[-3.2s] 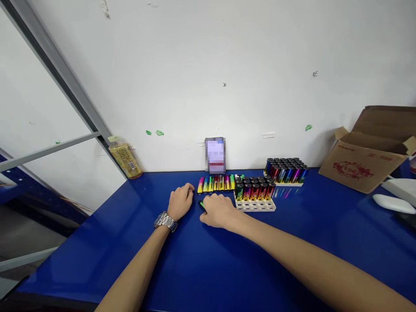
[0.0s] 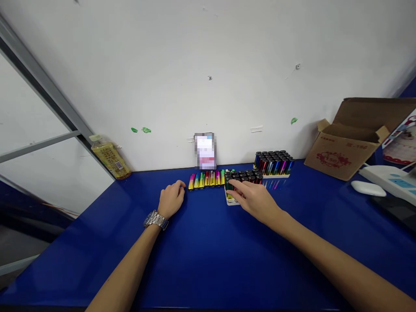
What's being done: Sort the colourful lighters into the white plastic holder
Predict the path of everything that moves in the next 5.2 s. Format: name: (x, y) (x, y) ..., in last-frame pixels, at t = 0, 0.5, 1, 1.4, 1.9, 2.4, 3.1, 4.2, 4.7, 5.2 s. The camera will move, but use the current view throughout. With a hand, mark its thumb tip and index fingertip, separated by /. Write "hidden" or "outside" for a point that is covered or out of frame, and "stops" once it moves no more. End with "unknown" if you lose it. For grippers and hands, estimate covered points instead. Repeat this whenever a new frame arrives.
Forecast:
white plastic holder with colourful lighters: (244, 188) (243, 189) (220, 200) (215, 200) stops
green and yellow lighter: (230, 190) (199, 200) stops
green and yellow lighter: hidden (233, 173) (233, 173) (233, 176) (239, 170) (251, 171) (254, 170) (245, 169) (246, 167) (209, 198)
left hand: (182, 187)/(184, 188) (181, 187)/(185, 188) (210, 202)/(200, 174) (213, 205)/(205, 186) (213, 205)/(206, 185) (213, 206)/(206, 186) (213, 206)/(206, 186) (208, 206)/(205, 186) (210, 207)/(206, 186) (211, 214)/(207, 185)
right hand: (230, 190)/(228, 187) (248, 172)/(241, 171) (223, 182)/(219, 184) (234, 167)/(234, 172) (238, 174)/(238, 175) (241, 166)/(252, 179) (242, 169)/(251, 178) (246, 163)/(240, 164) (243, 164)/(248, 156) (214, 199)/(209, 196)

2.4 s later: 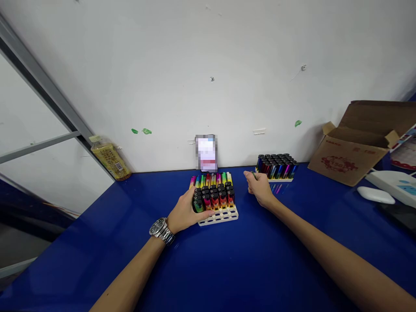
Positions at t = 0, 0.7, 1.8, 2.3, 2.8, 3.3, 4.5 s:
green and yellow lighter: (254, 175) (256, 174) (248, 173) (249, 171) (210, 203) stops
silver and gold lighter: (229, 178) (229, 178) (229, 178) (229, 178) (229, 178) (229, 178) (242, 178)
left hand: (214, 211)/(207, 190) (214, 211)/(207, 190) (210, 211)/(206, 190) (211, 212)/(207, 190) (213, 220)/(208, 189) (213, 212)/(208, 189) (213, 212)/(207, 189)
right hand: (244, 170)/(255, 183) (244, 172)/(253, 182) (249, 167)/(242, 168) (246, 169)/(252, 161) (215, 204)/(210, 202) (230, 192)/(217, 184) (237, 183)/(244, 179)

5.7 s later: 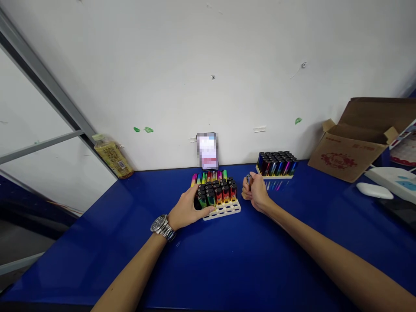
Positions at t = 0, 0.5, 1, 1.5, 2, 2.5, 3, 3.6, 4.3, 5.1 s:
silver and gold lighter: (248, 183) (249, 183) (251, 172) (224, 196) (220, 200) stops
green and yellow lighter: (225, 174) (225, 174) (225, 174) (225, 174) (225, 174) (225, 174) (225, 174) (232, 175) (237, 166) (244, 177)
right hand: (248, 173)/(250, 187) (248, 173)/(249, 188) (252, 163)/(244, 168) (226, 193)/(220, 183) (224, 197)/(218, 202) (222, 200)/(216, 200) (244, 169)/(236, 172) (232, 179)/(234, 177) (234, 170)/(239, 172) (237, 166)/(243, 179)

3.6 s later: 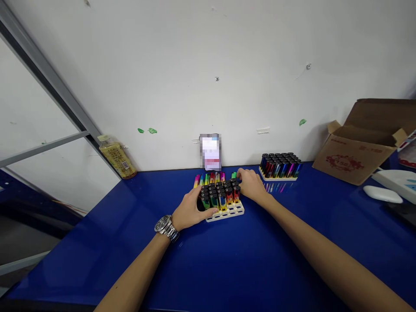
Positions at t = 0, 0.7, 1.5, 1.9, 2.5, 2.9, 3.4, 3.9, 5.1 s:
green and yellow lighter: (235, 176) (240, 167) (247, 178) (250, 178) (249, 179) (250, 178) (250, 161) (239, 176) (231, 201)
right hand: (235, 180)/(238, 179) (237, 171)/(242, 174) (241, 167)/(247, 181) (243, 169)/(250, 182) (244, 170)/(251, 182) (244, 170)/(251, 182) (244, 161)/(250, 163) (242, 177)/(234, 180) (237, 202)/(231, 195)

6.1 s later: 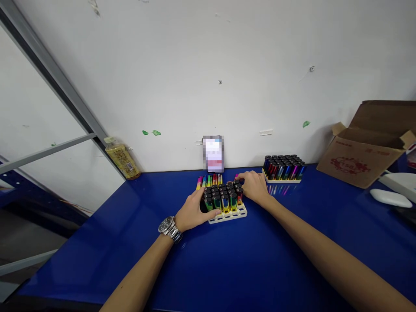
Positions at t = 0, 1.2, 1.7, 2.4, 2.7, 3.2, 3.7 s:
magenta and yellow lighter: (239, 179) (253, 181) (252, 182) (251, 181) (249, 176) (251, 195) (244, 198)
right hand: (235, 182)/(236, 183) (250, 169)/(251, 184) (250, 170)/(252, 184) (250, 169)/(249, 184) (247, 172)/(243, 175) (253, 185)/(252, 182) (247, 193)/(248, 195)

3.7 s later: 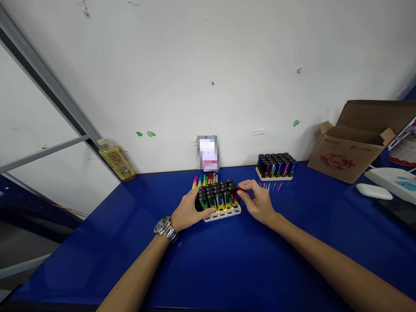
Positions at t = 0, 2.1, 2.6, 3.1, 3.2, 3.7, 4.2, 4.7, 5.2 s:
white plastic holder with colourful lighters: (220, 201) (220, 202) (220, 201) (220, 201) (220, 201) (219, 201) (219, 201) (219, 200) (235, 192)
silver and gold lighter: (216, 178) (229, 178) (235, 172) (242, 176) (241, 177) (242, 182) (243, 181) (244, 180) (249, 171)
left hand: (215, 208)/(209, 186) (215, 209)/(209, 189) (214, 209)/(209, 189) (215, 208)/(209, 188) (215, 208)/(209, 188) (215, 208)/(209, 187) (215, 207)/(209, 188) (215, 207)/(209, 186) (233, 199)/(223, 184)
right hand: (240, 191)/(241, 193) (227, 179)/(231, 185) (234, 176)/(236, 176) (236, 174)/(241, 173) (237, 171)/(240, 177) (241, 173)/(242, 185) (240, 173)/(242, 185) (244, 166)/(239, 180) (247, 166)/(243, 162)

